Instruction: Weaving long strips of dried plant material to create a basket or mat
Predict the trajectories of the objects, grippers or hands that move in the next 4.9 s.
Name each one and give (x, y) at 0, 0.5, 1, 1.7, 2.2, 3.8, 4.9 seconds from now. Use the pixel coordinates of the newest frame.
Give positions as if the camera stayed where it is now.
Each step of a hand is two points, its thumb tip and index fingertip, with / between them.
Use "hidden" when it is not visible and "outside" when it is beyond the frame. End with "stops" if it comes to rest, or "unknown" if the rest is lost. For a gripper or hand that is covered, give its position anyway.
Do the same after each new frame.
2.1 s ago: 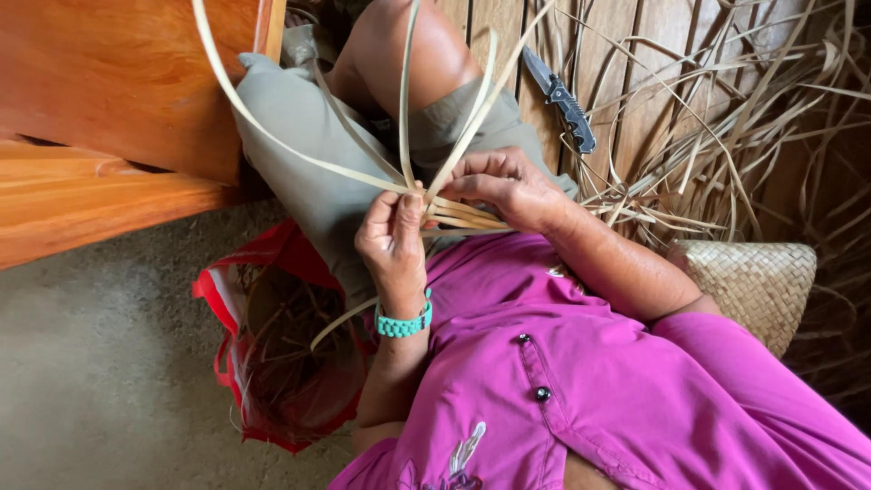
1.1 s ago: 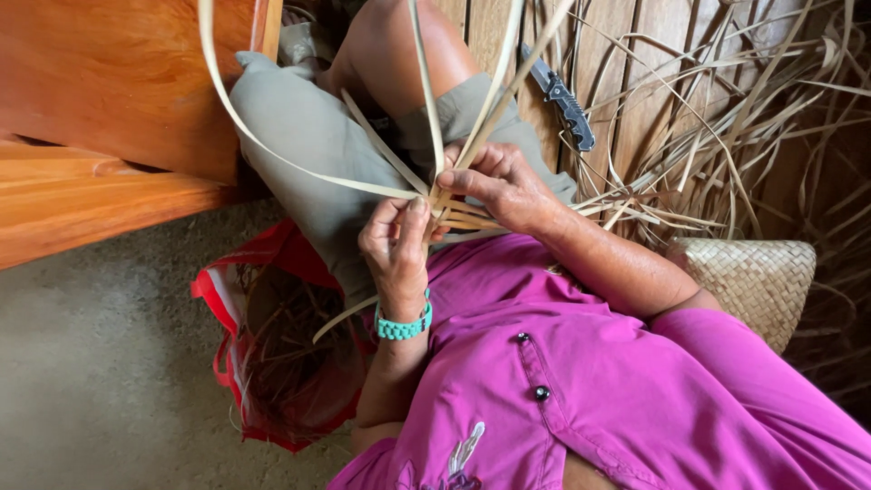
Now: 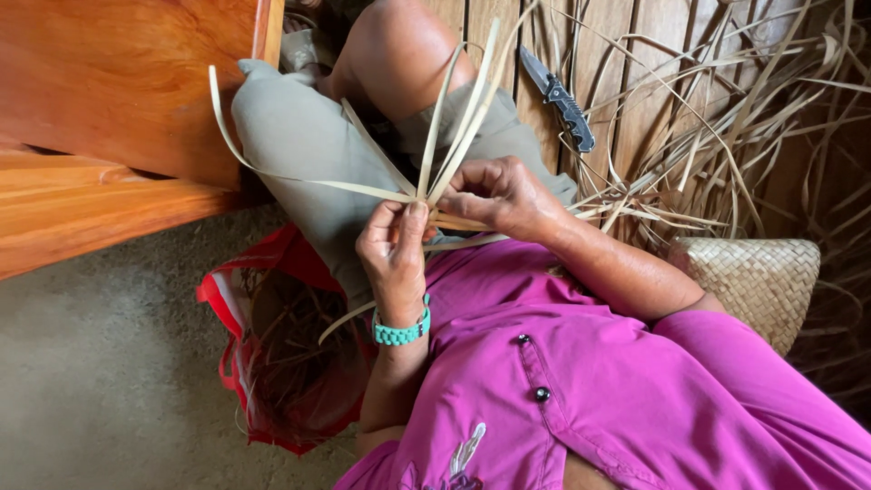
woven bunch of dried palm strips: (430, 206) (428, 205) (431, 208) (423, 207) (421, 203) (395, 215) (383, 212)
left hand: (420, 204)/(424, 203) (415, 204)/(418, 203) (426, 206)/(425, 203) (410, 202)/(410, 195) (422, 203)/(408, 193) (385, 215)/(387, 221) (378, 213)/(367, 198)
right hand: (444, 211)/(448, 210) (450, 193)/(453, 200) (445, 199)/(450, 207) (442, 205)/(440, 208) (432, 218)/(432, 219) (423, 224)/(415, 215) (398, 214)/(395, 213)

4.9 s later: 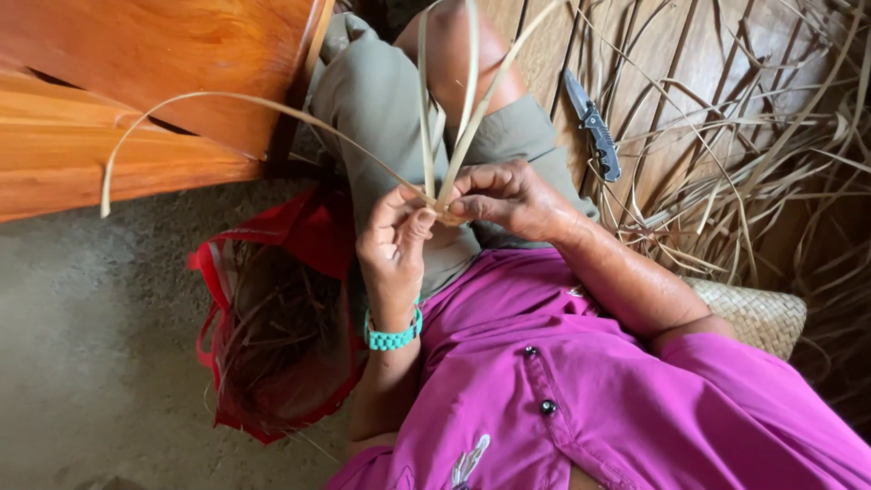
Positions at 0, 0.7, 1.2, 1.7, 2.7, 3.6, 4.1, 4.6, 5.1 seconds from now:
woven bunch of dried palm strips: (438, 210) (429, 208) (424, 200) (421, 200) (419, 196) (420, 202) (431, 199) (422, 202) (422, 211)
left hand: (434, 210)/(422, 191) (445, 216)/(423, 206) (414, 203)/(410, 197) (410, 206)/(402, 180) (416, 196)/(409, 185) (410, 189)/(411, 195) (401, 180)/(422, 198) (411, 196)/(415, 194) (414, 204)/(418, 205)
right hand: (454, 214)/(451, 212) (440, 218)/(439, 201) (430, 219)/(437, 197) (427, 210)/(433, 193) (423, 218)/(423, 185) (436, 209)/(432, 200) (442, 203)/(442, 193) (437, 208)/(436, 193) (427, 216)/(426, 207)

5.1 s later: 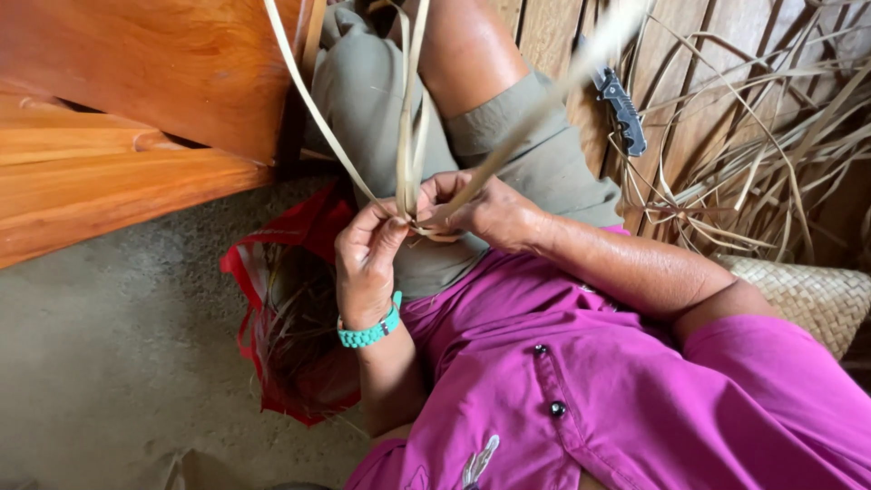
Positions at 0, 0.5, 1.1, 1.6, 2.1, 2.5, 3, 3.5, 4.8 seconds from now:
right hand: (417, 227)/(417, 217) (420, 226)/(419, 213) (418, 222)/(419, 212) (414, 224)/(414, 214) (417, 205)/(418, 212) (410, 212)/(418, 211) (403, 209)/(412, 209) (392, 194)/(409, 204) (421, 224)/(408, 212)

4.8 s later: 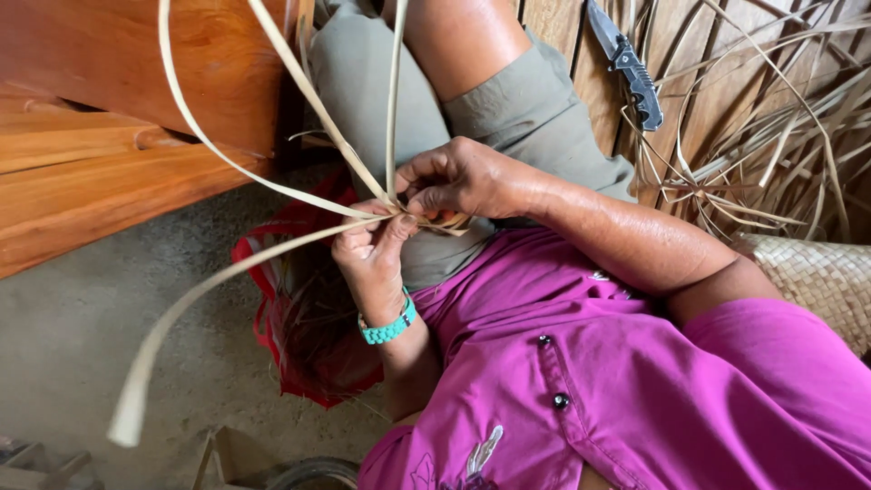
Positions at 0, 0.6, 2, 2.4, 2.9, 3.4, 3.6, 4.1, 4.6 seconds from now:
woven bunch of dried palm strips: (403, 212) (405, 219) (405, 208) (407, 204) (427, 216) (424, 211) (421, 205) (423, 187) (424, 196)
left hand: (412, 209)/(393, 211) (418, 213)/(400, 217) (385, 198)/(343, 178) (386, 212)/(318, 187) (413, 211)/(401, 150) (409, 204)/(392, 196) (410, 197)/(396, 198) (412, 193)/(406, 178) (411, 190)/(396, 176)
right hand: (413, 214)/(400, 201) (408, 224)/(404, 218) (397, 199)/(402, 198) (396, 182)/(404, 191) (405, 206)/(409, 206) (407, 198)/(411, 192) (432, 220)/(434, 204) (431, 187)/(433, 185) (443, 201)/(441, 189)

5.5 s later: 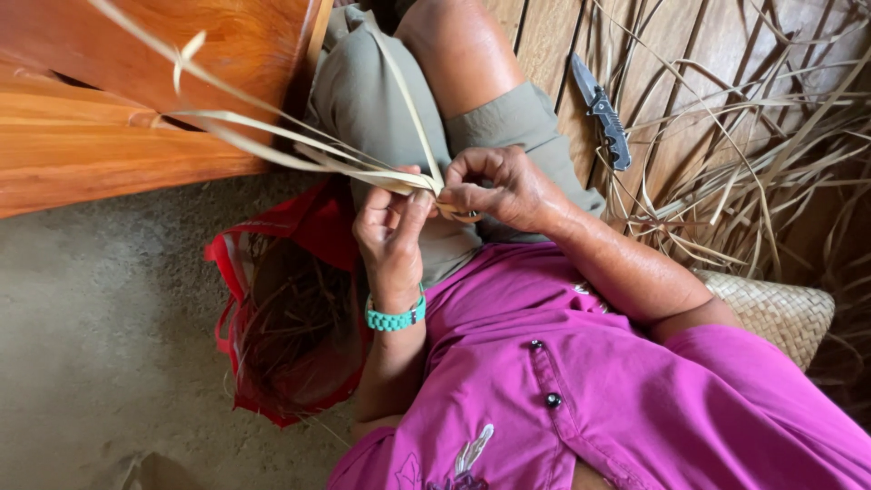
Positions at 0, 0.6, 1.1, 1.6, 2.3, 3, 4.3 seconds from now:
left hand: (428, 195)/(415, 172) (412, 183)/(412, 174) (415, 184)/(415, 175) (409, 186)/(400, 174) (436, 200)/(418, 190) (420, 193)/(423, 183) (446, 206)/(428, 181)
right hand: (444, 206)/(446, 199) (460, 203)/(456, 193) (441, 191)/(445, 191) (440, 186)/(448, 194) (446, 179)/(454, 189) (451, 169)/(455, 181) (448, 179)/(451, 182)

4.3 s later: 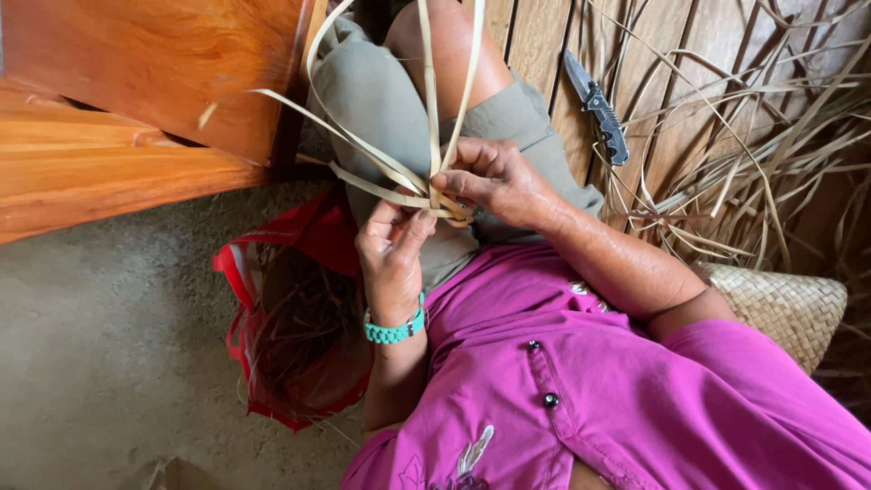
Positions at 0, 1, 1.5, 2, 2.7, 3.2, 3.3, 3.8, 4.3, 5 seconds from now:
left hand: (437, 211)/(420, 186) (421, 200)/(413, 189) (423, 204)/(418, 200) (402, 202)/(410, 196) (419, 202)/(421, 200) (421, 203)/(420, 193) (425, 205)/(421, 193) (417, 200)/(419, 196) (416, 198)/(422, 197) (429, 201)/(431, 195)
right hand: (438, 184)/(442, 187) (434, 193)/(433, 190) (420, 210)/(418, 195) (429, 188)/(434, 194) (444, 200)/(434, 197) (435, 204)/(433, 200) (432, 207)/(431, 200) (429, 195)/(428, 205) (430, 200)/(426, 198) (432, 190)/(438, 195)

